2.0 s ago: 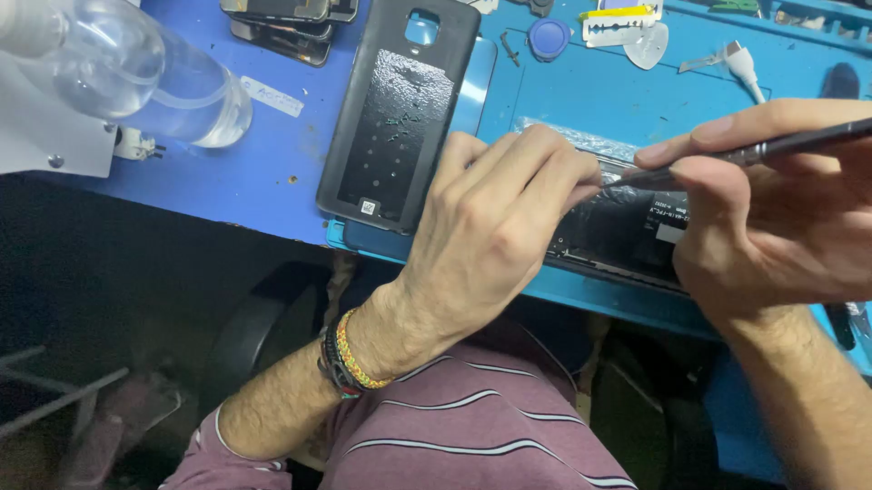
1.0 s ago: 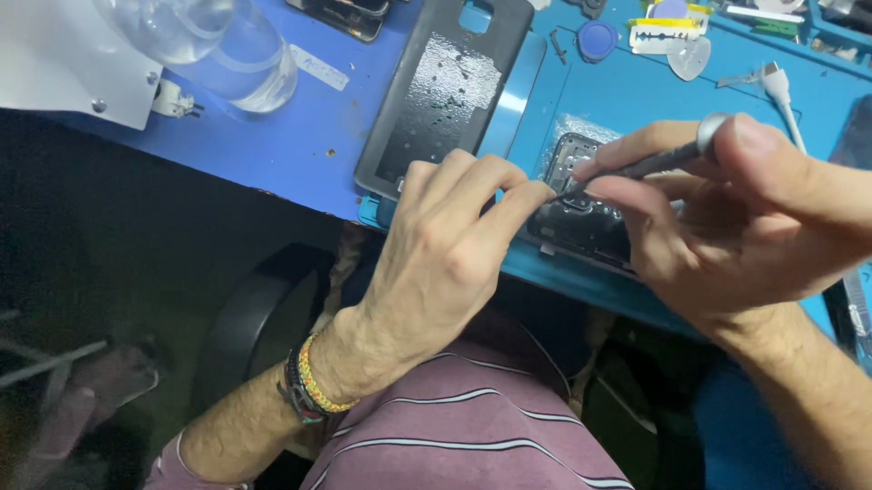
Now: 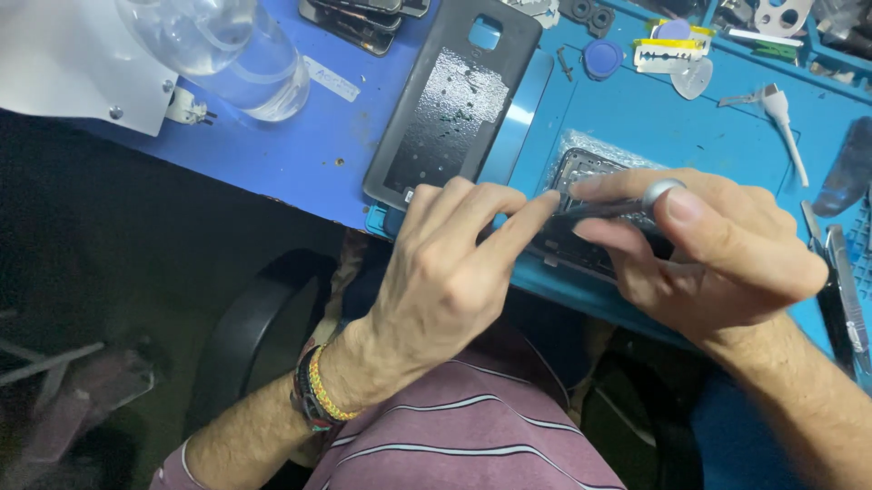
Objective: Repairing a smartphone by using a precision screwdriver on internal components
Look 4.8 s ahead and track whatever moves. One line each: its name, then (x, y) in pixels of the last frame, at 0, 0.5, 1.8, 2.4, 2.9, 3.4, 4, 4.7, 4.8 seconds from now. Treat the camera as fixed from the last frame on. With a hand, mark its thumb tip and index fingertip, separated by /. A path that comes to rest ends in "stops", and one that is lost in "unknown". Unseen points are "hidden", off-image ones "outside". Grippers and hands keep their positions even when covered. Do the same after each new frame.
dark precision screwdriver with silver cap: (616, 208) (602, 202) (598, 232) (619, 230) (610, 215) (722, 143) (748, 119) (760, 118) (757, 123)
left hand: (509, 209)/(550, 197) (673, 284)/(695, 248) (543, 341)/(565, 294) (628, 287)/(724, 227) (613, 228)/(610, 216) (685, 327)/(748, 271) (446, 137)/(449, 122) (416, 121)/(432, 168) (414, 122)/(433, 168)
right hand: (584, 224)/(672, 191) (635, 225)/(658, 180) (622, 230)/(545, 214) (617, 242)/(583, 177) (615, 235)/(648, 155) (667, 177)/(841, 94) (751, 87)/(866, 23) (739, 109)/outside (742, 110)/outside

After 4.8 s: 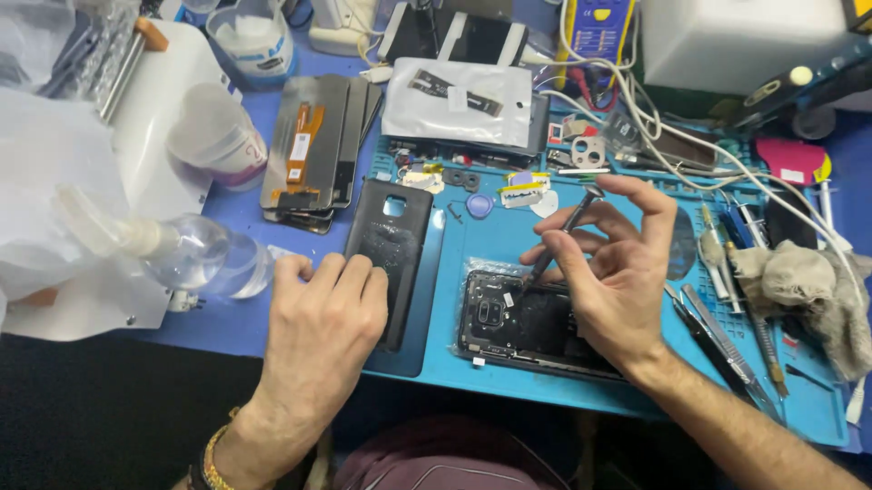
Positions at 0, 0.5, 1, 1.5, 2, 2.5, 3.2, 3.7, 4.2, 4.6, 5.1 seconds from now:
dark precision screwdriver with silver cap: (559, 241) (576, 257) (577, 246) (562, 245) (574, 237) (557, 243) (531, 252) (506, 277) (486, 283) (470, 289) (485, 289)
left hand: (344, 279)/(363, 307) (502, 304)/(500, 306) (481, 297)/(483, 301) (468, 287)/(467, 295) (480, 284)/(474, 290) (476, 282)/(471, 284) (473, 281)/(470, 287) (438, 302)/(474, 293) (441, 303)/(472, 296) (520, 393)/(531, 370) (557, 339)/(562, 304)
right hand: (547, 235)/(602, 188) (568, 246)/(642, 215) (558, 239)/(639, 213) (550, 241)/(617, 224) (546, 232)/(601, 213) (548, 226)/(613, 204) (534, 245)/(586, 235) (495, 284)/(541, 266) (511, 272)/(521, 273) (501, 278)/(486, 271) (495, 296)/(496, 282)

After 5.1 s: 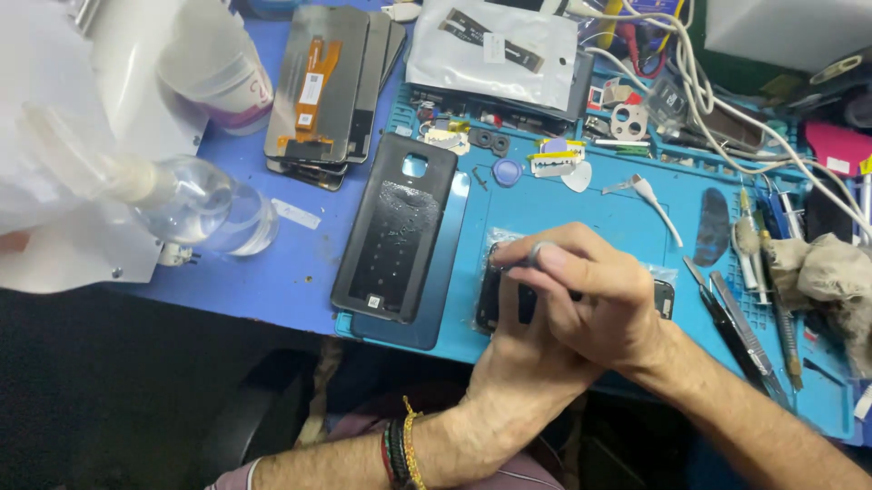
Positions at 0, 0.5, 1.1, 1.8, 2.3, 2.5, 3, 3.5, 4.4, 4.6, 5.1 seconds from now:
dark precision screwdriver with silver cap: (522, 261) (537, 254) (543, 255) (537, 259) (529, 255) (584, 227) (611, 211) (605, 216) stops
left hand: (582, 318)/(591, 281) (579, 335)/(596, 297) (586, 335)/(607, 290) (599, 330)/(621, 287) (592, 334)/(624, 286) (600, 353)/(633, 309) (368, 243)/(378, 254) (371, 243)/(387, 266) (373, 208)/(393, 232) (334, 205)/(378, 190) (367, 235)/(375, 268)
right hand: (528, 269)/(541, 254) (539, 261)/(571, 231) (532, 265)/(577, 231) (520, 282)/(570, 238) (508, 265)/(542, 223) (570, 205)/(639, 202) (596, 195)/(672, 171) (584, 202)/(669, 179) (590, 201)/(675, 183) (587, 201)/(668, 181) (584, 201)/(667, 182)

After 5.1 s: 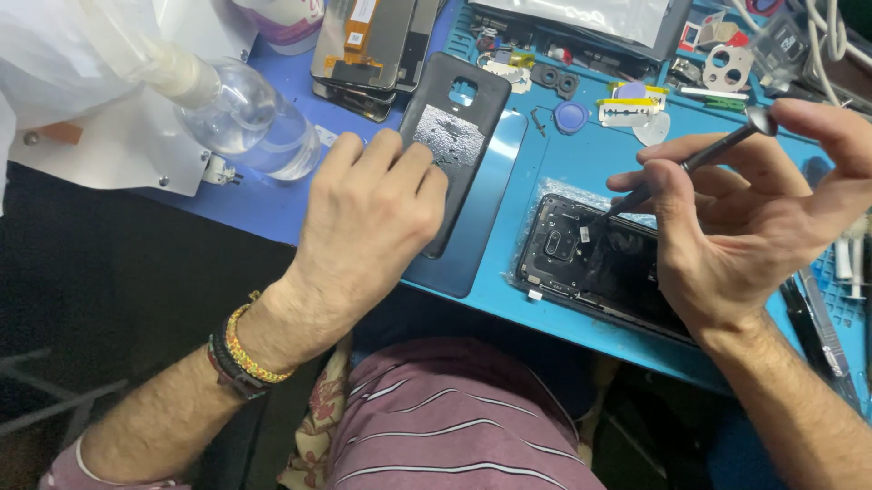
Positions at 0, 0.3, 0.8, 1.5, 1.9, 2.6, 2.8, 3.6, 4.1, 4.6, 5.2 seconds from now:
dark precision screwdriver with silver cap: (687, 166) (696, 164) (765, 182) (738, 175) (639, 207) (608, 215) (609, 208) (624, 227) (613, 215) (619, 231) (611, 220)
left hand: (407, 169)/(412, 205) (439, 155)/(431, 171) (611, 223)/(602, 226) (594, 205)/(582, 213) (542, 220)/(575, 220) (534, 226)/(556, 224) (538, 216)/(564, 216) (652, 329)/(688, 276) (642, 332)/(692, 301) (650, 323)/(694, 295) (651, 320)/(694, 290)
right hand: (662, 147)/(781, 121) (675, 142)/(800, 115) (752, 166)/outside (667, 146)/outside (618, 197)/(728, 185) (590, 243)/(673, 219) (633, 202)/(681, 199) (586, 225)/(660, 195) (579, 215)/(618, 233) (593, 229)/(555, 229) (576, 223)/(619, 189)

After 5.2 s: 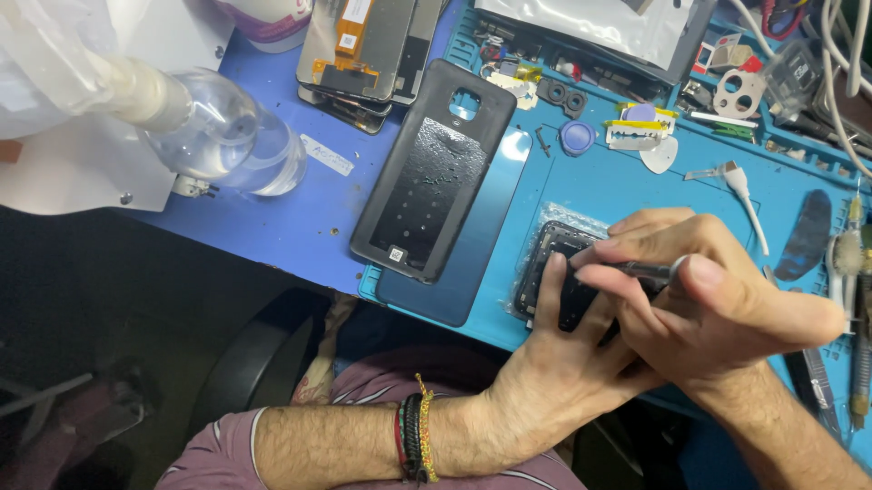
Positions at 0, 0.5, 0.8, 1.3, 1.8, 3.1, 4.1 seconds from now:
dark precision screwdriver with silver cap: (634, 271) (772, 214) (743, 221) (735, 231) (735, 227) (729, 237) (739, 229)
left hand: (652, 351)/(701, 328) (664, 384)/(705, 348) (444, 201)/(461, 217) (412, 173)/(422, 191) (440, 171)/(432, 210) (575, 237)/(571, 258) (595, 231)/(591, 247)
right hand: (591, 265)/(648, 244) (789, 181)/(763, 197) (717, 193)/(865, 184) (696, 207)/(857, 211) (697, 208)/(852, 208) (675, 200)/outside (714, 231)/outside

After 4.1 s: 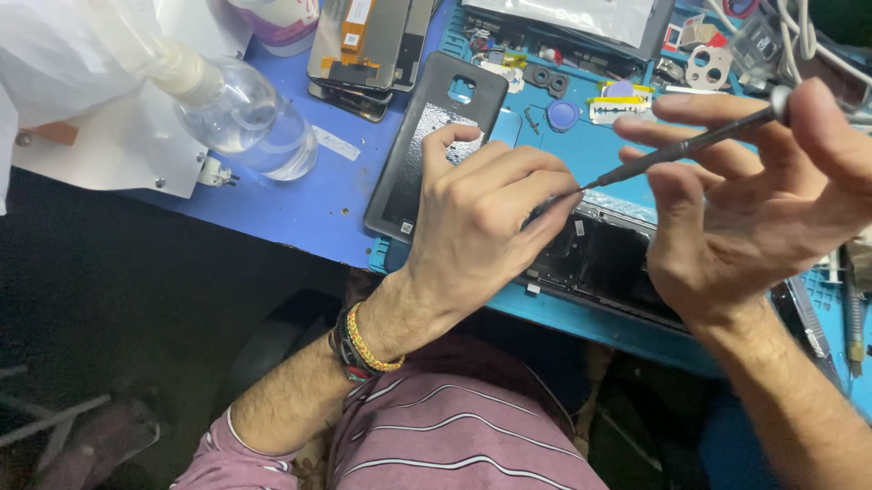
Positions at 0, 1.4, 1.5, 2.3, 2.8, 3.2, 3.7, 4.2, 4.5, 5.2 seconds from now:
dark precision screwdriver with silver cap: (681, 147) (608, 162) (608, 162) (625, 176) (618, 179) (612, 172) (614, 164) (721, 132) (735, 136) (713, 145)
left hand: (572, 183)/(568, 195) (640, 329)/(690, 293) (637, 320)/(692, 290) (639, 312)/(686, 287) (636, 315)/(685, 287) (640, 316)/(686, 287) (642, 321)/(691, 287) (647, 328)/(692, 286) (448, 188)/(457, 204) (409, 146)/(421, 184)
right hand: (667, 161)/(820, 103) (638, 163)/(675, 130) (631, 164)/(671, 123) (577, 194)/(690, 157) (565, 196)/(675, 152) (596, 172)/(676, 146) (603, 177)/(677, 140) (740, 105)/(718, 87) (742, 109)/(738, 96) (695, 129)/(827, 95)

